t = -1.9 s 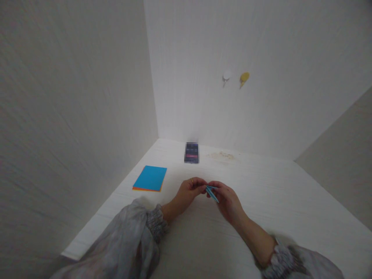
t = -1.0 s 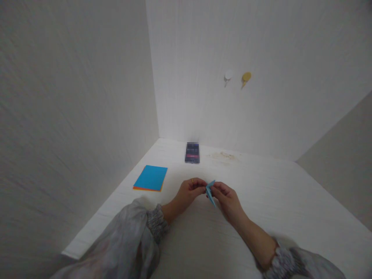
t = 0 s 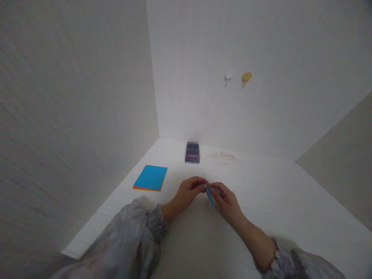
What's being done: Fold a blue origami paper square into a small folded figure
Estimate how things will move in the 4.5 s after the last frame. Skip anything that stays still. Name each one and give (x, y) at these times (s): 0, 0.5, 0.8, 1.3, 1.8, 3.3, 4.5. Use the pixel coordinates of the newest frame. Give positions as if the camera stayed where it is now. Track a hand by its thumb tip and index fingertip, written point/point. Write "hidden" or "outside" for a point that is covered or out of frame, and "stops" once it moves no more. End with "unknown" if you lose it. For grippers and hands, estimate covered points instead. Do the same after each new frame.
left hand: (207, 186)/(208, 183) (209, 188)/(207, 184) (209, 188)/(201, 179) (209, 191)/(205, 179) (210, 190)/(206, 182) (208, 190)/(201, 181) (212, 198)/(202, 185)
right hand: (211, 189)/(208, 187) (211, 190)/(209, 187) (211, 189)/(210, 188) (211, 189)/(208, 187) (212, 189)/(212, 188) (212, 206)/(206, 196) (211, 192)/(214, 195)

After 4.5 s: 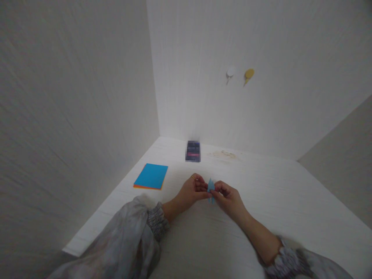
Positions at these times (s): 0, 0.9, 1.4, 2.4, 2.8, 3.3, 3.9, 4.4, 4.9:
light blue folded origami paper: (211, 189) (208, 188) (209, 190) (210, 199) (209, 195) (205, 188) (208, 187) stops
left hand: (213, 196)/(203, 183) (211, 190)/(202, 181) (211, 190)/(201, 182) (213, 202)/(204, 187) (213, 198)/(200, 184) (208, 187)/(197, 181) (209, 188)/(201, 180) (210, 191)/(204, 181) (210, 191)/(206, 185)

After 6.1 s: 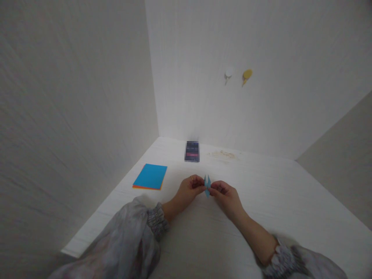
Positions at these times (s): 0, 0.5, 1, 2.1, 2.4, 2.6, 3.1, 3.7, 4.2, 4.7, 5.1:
light blue folded origami paper: (208, 186) (208, 187) (208, 188) (208, 188) (208, 187) (207, 191) (207, 197) (207, 197) (206, 194) stops
left hand: (208, 188)/(204, 185) (206, 188)/(198, 180) (208, 190)/(196, 180) (208, 187)/(206, 183) (209, 189)/(205, 183) (209, 190)/(204, 187) (210, 195)/(205, 191) (210, 195)/(205, 190) (210, 192)/(203, 186) (209, 189)/(203, 184) (210, 189)/(203, 184)

